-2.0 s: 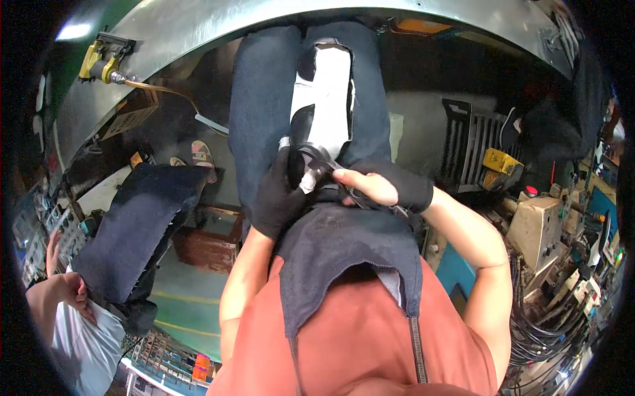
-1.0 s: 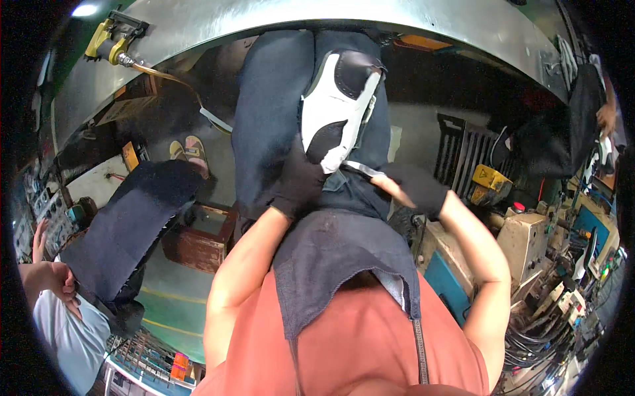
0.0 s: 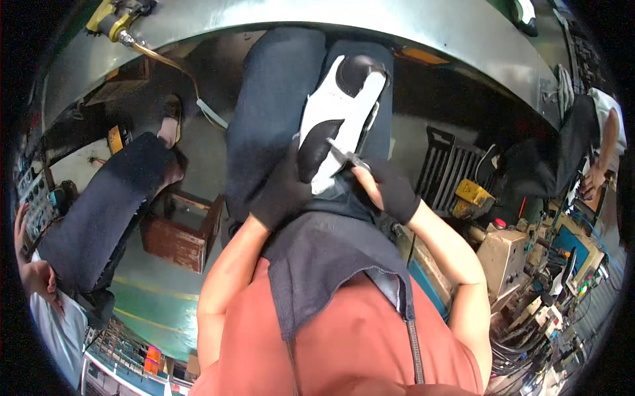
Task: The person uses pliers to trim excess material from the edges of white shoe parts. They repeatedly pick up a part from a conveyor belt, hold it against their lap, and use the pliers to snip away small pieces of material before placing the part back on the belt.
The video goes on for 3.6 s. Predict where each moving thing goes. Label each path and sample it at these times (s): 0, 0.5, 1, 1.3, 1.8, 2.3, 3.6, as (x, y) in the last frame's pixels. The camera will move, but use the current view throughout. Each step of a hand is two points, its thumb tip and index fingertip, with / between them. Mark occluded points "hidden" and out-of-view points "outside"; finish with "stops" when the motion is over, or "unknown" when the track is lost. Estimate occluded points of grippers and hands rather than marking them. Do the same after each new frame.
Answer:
metal lasting pliers: (349, 157) (397, 168) (342, 140) (342, 154) (341, 151) (354, 140) (363, 148)
black and white shoe: (340, 119) (350, 114) (326, 101) (331, 106) (317, 99) (323, 104) (325, 106)
left hand: (332, 184)/(310, 138) (338, 152)/(320, 112) (315, 149)/(298, 111) (316, 165)/(298, 128) (309, 134)/(310, 120) (292, 96)/(302, 104) (301, 88)/(317, 84)
right hand: (359, 177)/(363, 178) (405, 188)/(398, 197) (355, 148)/(374, 133) (357, 165)/(378, 163) (360, 159)/(377, 147) (364, 156)/(371, 165) (380, 163)/(388, 164)

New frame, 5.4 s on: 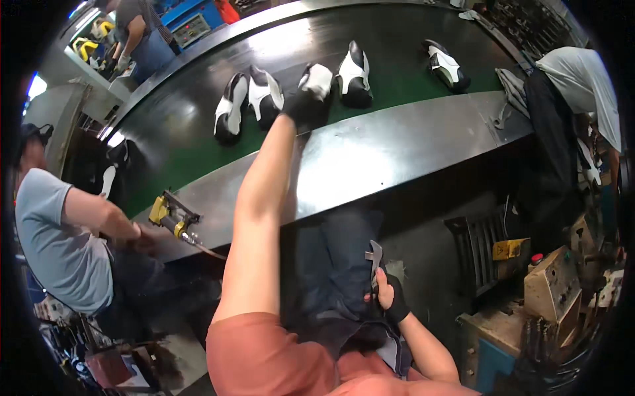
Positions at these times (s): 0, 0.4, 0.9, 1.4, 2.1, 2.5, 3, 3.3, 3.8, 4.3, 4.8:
metal lasting pliers: (375, 261) (383, 257) (329, 267) (340, 259) (324, 270) (328, 269) (328, 272) (324, 274) (338, 295) (352, 314) (350, 313)
black and white shoe: (315, 84) (286, 276) (313, 268) (315, 275) (311, 278) (315, 275) (313, 280) (314, 281) (339, 320) (315, 294) (319, 292)
left hand: (311, 107)/(303, 99) (258, 264)/(247, 246) (285, 219)/(309, 227) (284, 235)/(320, 235) (280, 237)/(317, 239) (296, 233)/(318, 235) (291, 239)/(316, 239) (287, 242)/(314, 247) (310, 307)/(318, 287) (299, 284)/(302, 270) (299, 270)/(321, 266)
right hand: (382, 270)/(367, 285) (389, 265)/(378, 285) (337, 279)/(325, 277) (351, 270)/(342, 263) (332, 270)/(317, 299) (333, 269)/(329, 286) (340, 280)/(337, 287) (329, 292)/(329, 294) (381, 352)/(372, 333) (357, 321)/(353, 314) (339, 319)/(334, 310)

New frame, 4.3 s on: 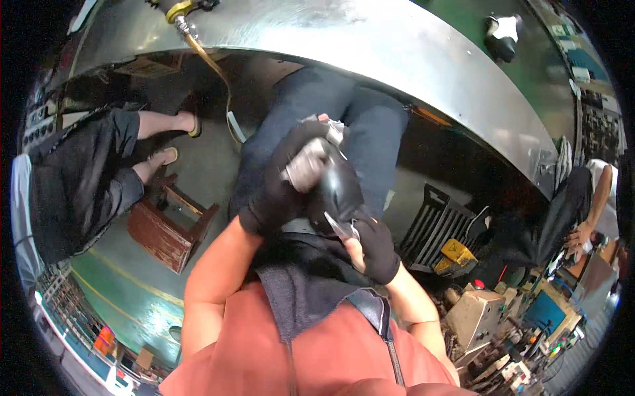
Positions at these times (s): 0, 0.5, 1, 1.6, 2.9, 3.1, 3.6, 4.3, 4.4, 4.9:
metal lasting pliers: (339, 228) (329, 221) (346, 189) (374, 136) (371, 179) (347, 176) (334, 203) (307, 234) (317, 259) (418, 221)
black and white shoe: (332, 183) (335, 182) (334, 205) (344, 141) (332, 160) (342, 158) (346, 150) (343, 154) (346, 156) (354, 164)
left hand: (317, 155)/(331, 138) (330, 136)/(353, 147) (325, 165)/(332, 144) (340, 156)/(335, 116) (333, 148)/(318, 118) (328, 179)/(320, 142) (317, 176)/(326, 164) (333, 203)/(322, 165) (335, 211)/(323, 166) (350, 170)/(339, 124)
right hand: (343, 240)/(340, 227) (311, 223)/(311, 207) (334, 241)/(328, 227) (386, 141)/(359, 174) (378, 198)/(392, 210) (364, 206)/(365, 204) (348, 219)/(357, 223) (338, 257)/(349, 245) (334, 257)/(341, 239) (413, 250)/(404, 255)

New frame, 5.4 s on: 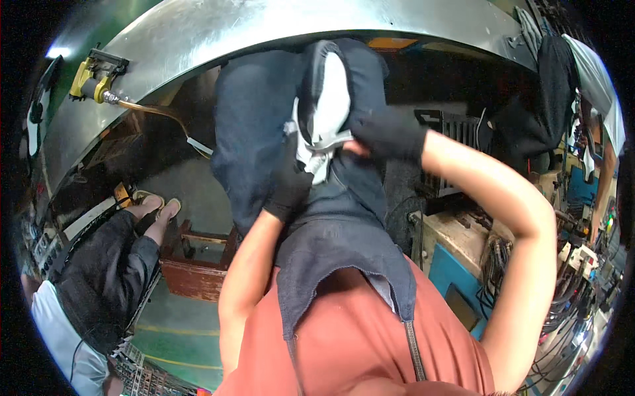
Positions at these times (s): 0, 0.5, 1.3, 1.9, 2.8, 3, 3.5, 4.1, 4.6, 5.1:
metal lasting pliers: (335, 142) (318, 156) (333, 117) (312, 228) (363, 123) (310, 157) (371, 149) (365, 148) (364, 149) (354, 132)
black and white shoe: (323, 107) (298, 100) (313, 104) (312, 113) (316, 109) (320, 101) (282, 107) outside stops
black and white shoe: hidden hidden hidden hidden hidden hidden outside outside outside (280, 116)
left hand: (320, 162)/(298, 131) (311, 139)/(263, 111) (313, 132)/(294, 106) (290, 118)/(287, 92) (313, 111)/(295, 93) (332, 135)/(302, 87) (277, 92)/(270, 71) outside outside (269, 87)/(277, 83)
right hand: (348, 153)/(364, 142) (332, 172)/(353, 165) (348, 128)/(362, 119) (336, 207)/(348, 195) (383, 139)/(395, 130) (340, 156)/(349, 139) (377, 158)/(358, 181) (368, 158)/(353, 168) (362, 165)/(349, 169) (360, 159)/(355, 181)

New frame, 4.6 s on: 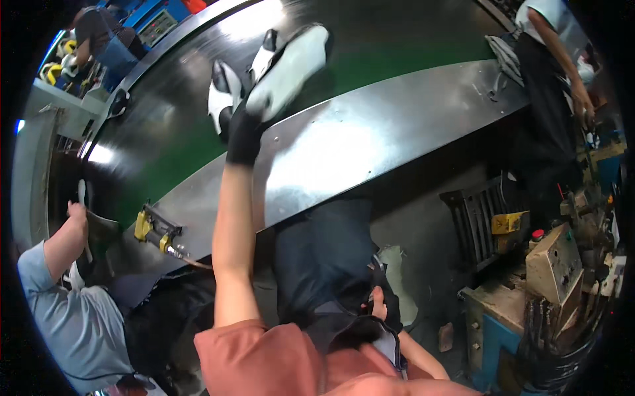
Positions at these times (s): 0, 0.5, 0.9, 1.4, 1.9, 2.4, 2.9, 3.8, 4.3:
metal lasting pliers: (378, 275) (358, 275) (321, 289) (329, 276) (319, 272) (325, 286) (317, 285) hidden hidden
black and white shoe: (289, 73) (291, 295) (290, 305) (302, 308) (307, 289) (312, 303) (307, 304) (323, 323) (331, 320)
left hand: (256, 101)/(260, 89) (284, 267)/(289, 262) (263, 267)/(293, 259) (286, 270)/(319, 258) (298, 252)/(309, 242) (298, 267)/(314, 256) (283, 265)/(305, 257) (312, 293)/(321, 282) (308, 281)/(317, 274)
right hand: (376, 290)/(369, 292) (364, 296)/(366, 309) (339, 301)/(323, 305) (345, 291)/(332, 296) (328, 292)/(334, 295) (334, 299)/(339, 314) (328, 299)/(331, 304) (365, 335)/(358, 326) (355, 328)/(344, 319)

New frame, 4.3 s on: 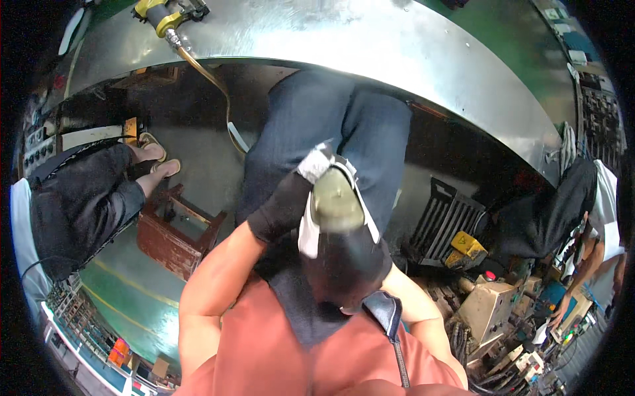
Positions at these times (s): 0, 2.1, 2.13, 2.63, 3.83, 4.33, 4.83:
metal lasting pliers: hidden (374, 156) (375, 152) (357, 168) (370, 199) (349, 227) (326, 257)
black and white shoe: (339, 228) (350, 166) (349, 165) (359, 161) (350, 156) stops
left hand: (327, 163)/(341, 162) (330, 146)/(321, 122) (333, 146)/(328, 121) (345, 181)/(333, 154) (328, 185)/(333, 171) (343, 205)/(329, 165) (339, 212)/(329, 168)
right hand: (345, 251)/(341, 234) (380, 188)/(361, 209) (379, 177)/(361, 202) (366, 189)/(375, 195) (378, 214)/(378, 231) (354, 229)/(359, 224) (340, 258)/(352, 241)

